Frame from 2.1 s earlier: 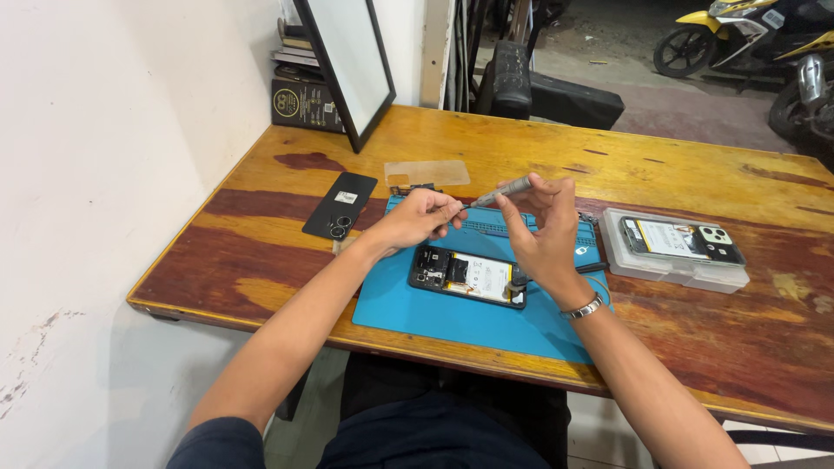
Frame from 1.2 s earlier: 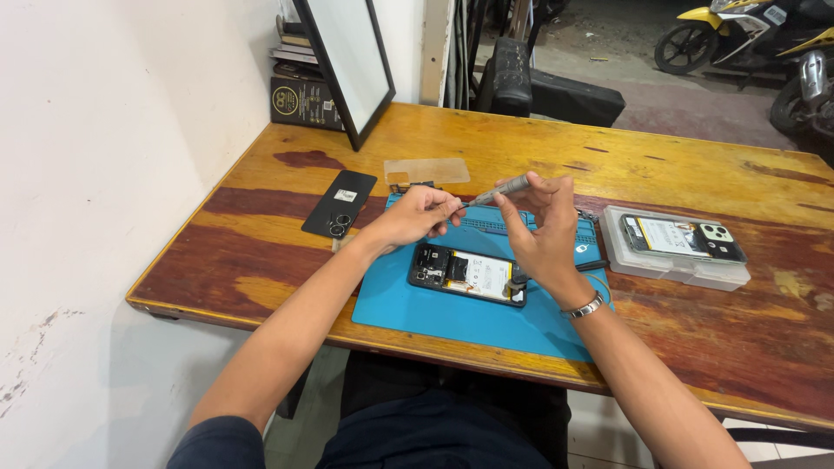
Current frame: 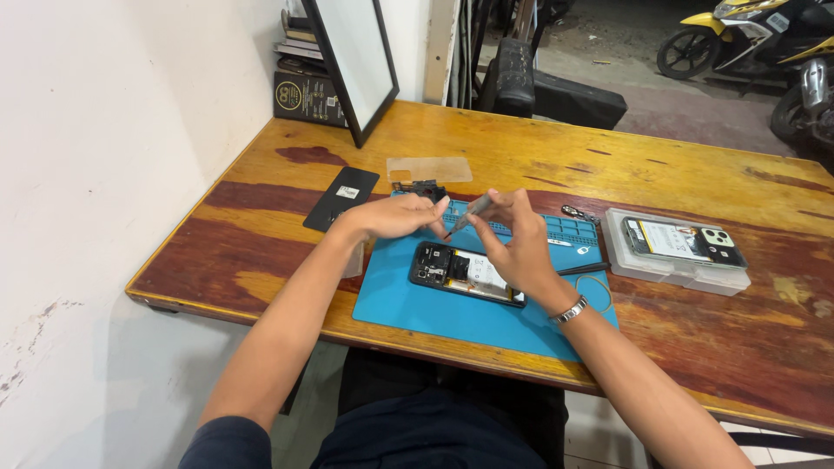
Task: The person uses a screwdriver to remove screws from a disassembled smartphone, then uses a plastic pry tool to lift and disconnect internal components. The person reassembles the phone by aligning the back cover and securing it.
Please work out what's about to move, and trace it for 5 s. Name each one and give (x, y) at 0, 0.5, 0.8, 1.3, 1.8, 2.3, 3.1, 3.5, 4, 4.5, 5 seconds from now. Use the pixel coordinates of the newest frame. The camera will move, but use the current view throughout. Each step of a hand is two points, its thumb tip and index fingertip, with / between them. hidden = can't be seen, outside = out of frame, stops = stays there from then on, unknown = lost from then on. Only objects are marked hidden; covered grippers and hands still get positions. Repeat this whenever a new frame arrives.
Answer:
gray precision screwdriver: (470, 212) (474, 215) (476, 217) (501, 214) (575, 215) (668, 189) (733, 131) (724, 135) (719, 139) (721, 146) (660, 209)
left hand: (446, 203)/(445, 241) (455, 207)/(447, 241) (457, 203)/(449, 243) (476, 208)/(479, 200) (561, 237)/(566, 226) (614, 217)/(632, 188) (595, 172)/(596, 183) (608, 172)/(609, 189) (606, 174)/(607, 189) (614, 139)/(615, 202) (611, 262)/(599, 271)
right hand: (471, 218)/(492, 202) (475, 221)/(494, 204) (473, 226)/(489, 201) (522, 189)/(523, 200) (602, 198)/(596, 211) (671, 202)/(679, 172) (727, 138)/(785, 105) (720, 143)/(774, 115) (714, 145)/(765, 122) (715, 153)/(765, 129) (658, 217)/(673, 176)

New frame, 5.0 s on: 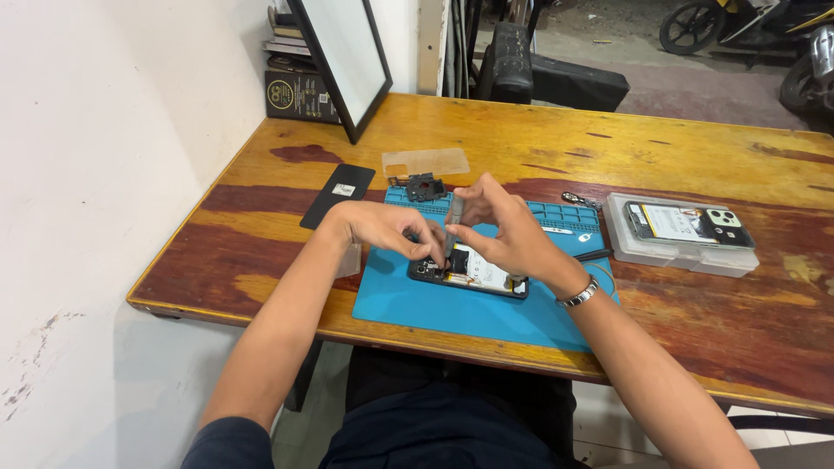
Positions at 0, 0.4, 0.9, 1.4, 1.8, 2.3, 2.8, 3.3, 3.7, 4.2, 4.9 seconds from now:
gray precision screwdriver: (453, 224) (454, 227) (452, 236) (457, 235) (463, 240) (442, 246) (447, 237) (447, 238) (449, 236) (448, 235) (495, 171)
left hand: (430, 263)/(439, 269) (430, 269)/(442, 272) (433, 217)/(438, 218) (445, 225)/(456, 214) (450, 224)/(453, 216) (451, 220)/(456, 208) (429, 170)/(423, 190) (433, 169)/(436, 187) (430, 164)/(433, 185) (443, 182)/(443, 197) (441, 186)/(444, 201)
right hand: (451, 230)/(462, 199) (452, 235)/(461, 203) (458, 235)/(466, 213) (483, 209)/(473, 217) (487, 214)/(475, 224) (453, 239)/(448, 227) (445, 250)/(464, 221) (442, 257)/(452, 218) (446, 248)/(464, 220) (446, 249)/(458, 219) (495, 177)/(533, 161)

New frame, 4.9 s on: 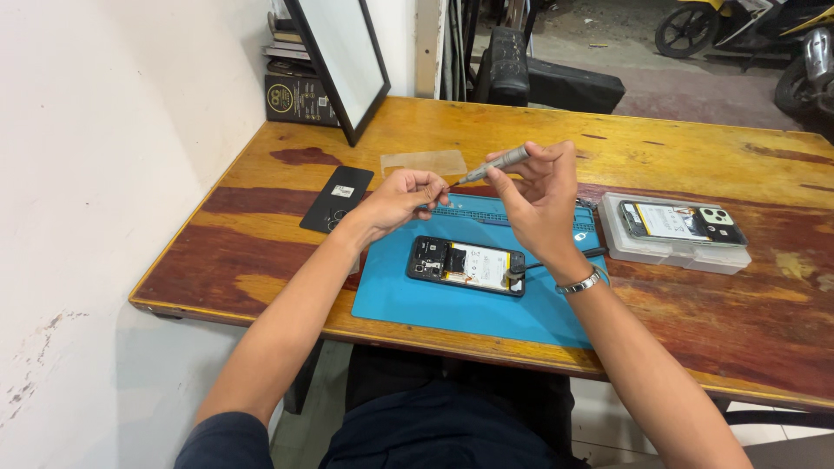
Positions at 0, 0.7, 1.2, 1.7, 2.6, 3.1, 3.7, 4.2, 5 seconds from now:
gray precision screwdriver: (493, 165) (490, 169) (486, 172) (451, 209) (431, 232) (425, 238) (417, 235) (411, 239) (422, 240)
left hand: (441, 182)/(444, 196) (446, 187)/(449, 201) (446, 187)/(448, 202) (419, 225)/(418, 247) (407, 265)/(409, 268) (406, 244)/(403, 258) (411, 220)/(420, 209) (406, 225)/(410, 215) (423, 190)/(419, 193)
right hand: (492, 172)/(528, 156) (491, 175)/(525, 159) (488, 176)/(518, 163) (450, 213)/(471, 192) (433, 235)/(445, 208) (425, 245)/(430, 216) (459, 212)/(432, 216) (454, 212)/(428, 217) (430, 251)/(436, 229)

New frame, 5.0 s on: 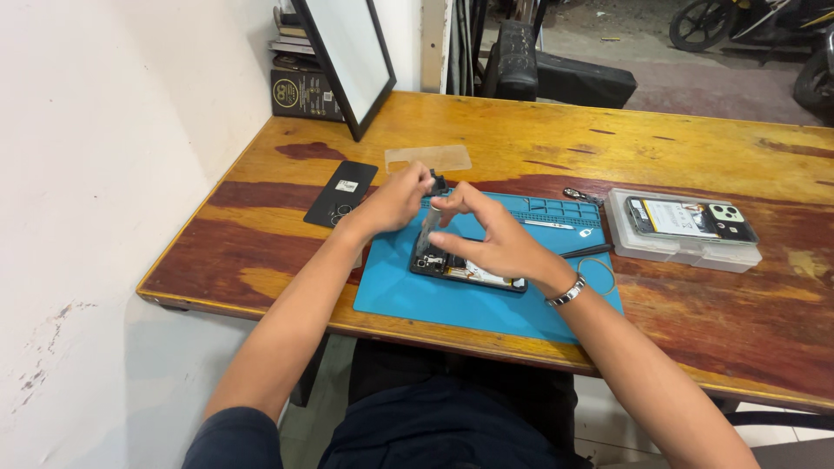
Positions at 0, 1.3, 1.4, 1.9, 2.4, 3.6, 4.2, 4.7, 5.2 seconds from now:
gray precision screwdriver: (429, 229) (470, 166) (472, 165) (531, 130) (508, 164) (472, 170) (488, 176) (507, 218) (510, 220)
left hand: (430, 181)/(426, 184) (423, 174)/(418, 188) (423, 170)/(418, 189) (427, 169)/(435, 183) (440, 186)/(443, 209) (443, 180)/(446, 204) (463, 202)/(474, 218) (496, 244)/(500, 256) (499, 249)/(496, 262)
right hand: (436, 241)/(443, 218) (474, 173)/(493, 160) (477, 171)/(497, 159) (534, 135)/(561, 125) (513, 167)/(543, 149) (477, 176)/(500, 161) (491, 178)/(509, 159) (509, 221)/(522, 202) (511, 225)/(528, 208)

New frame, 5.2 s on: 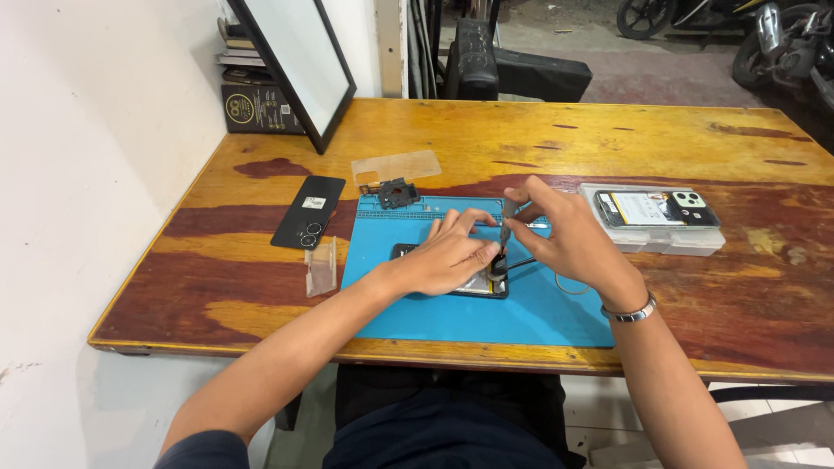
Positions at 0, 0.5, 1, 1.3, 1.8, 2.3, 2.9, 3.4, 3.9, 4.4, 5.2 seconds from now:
black long-handled pry tool: (523, 263) (523, 263) (524, 260) (522, 261) (450, 179) (478, 202) (470, 200) stops
left hand: (495, 253)/(490, 265) (495, 249)/(496, 259) (505, 287)/(489, 258) (464, 257)/(466, 244) (401, 187)/(399, 183) (462, 224)/(464, 205) (474, 203)/(471, 197) (451, 225)/(454, 222) (444, 222)/(442, 220) (448, 201)/(444, 199) (470, 207)/(472, 219)
right hand: (507, 226)/(523, 207) (513, 230)/(529, 210) (510, 224)/(526, 201) (514, 211)/(524, 195) (537, 192)/(536, 201) (532, 195)/(535, 200) (521, 202)/(522, 197) (518, 212)/(521, 201) (520, 208)/(522, 200) (511, 222)/(512, 190) (505, 215)/(512, 173)

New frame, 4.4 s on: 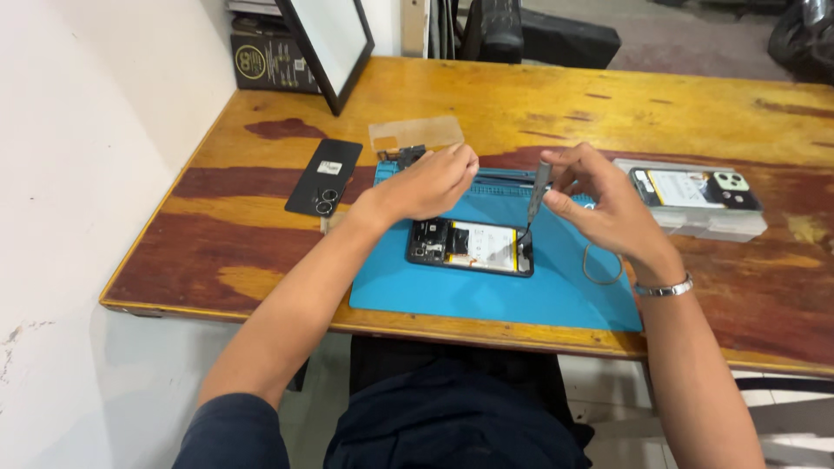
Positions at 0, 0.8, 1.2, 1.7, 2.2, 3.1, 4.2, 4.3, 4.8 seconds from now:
gray precision screwdriver: (537, 197) (535, 185) (567, 153) (560, 157) (556, 161) (556, 159) (537, 210) (534, 213) (530, 223)
left hand: (473, 173)/(468, 171) (497, 180)/(497, 193) (497, 166)/(500, 190) (505, 171)/(505, 196) (508, 170)/(506, 196) (504, 168)/(504, 193) (515, 273)/(521, 267) (512, 279)/(522, 274) (509, 283)/(521, 272)
right hand: (543, 199)/(544, 165) (536, 191)/(547, 146) (564, 163)/(607, 141) (560, 166)/(606, 147) (555, 167)/(599, 150) (556, 167)/(600, 149) (537, 218)/(545, 180) (536, 224)/(539, 184) (532, 235)/(536, 199)

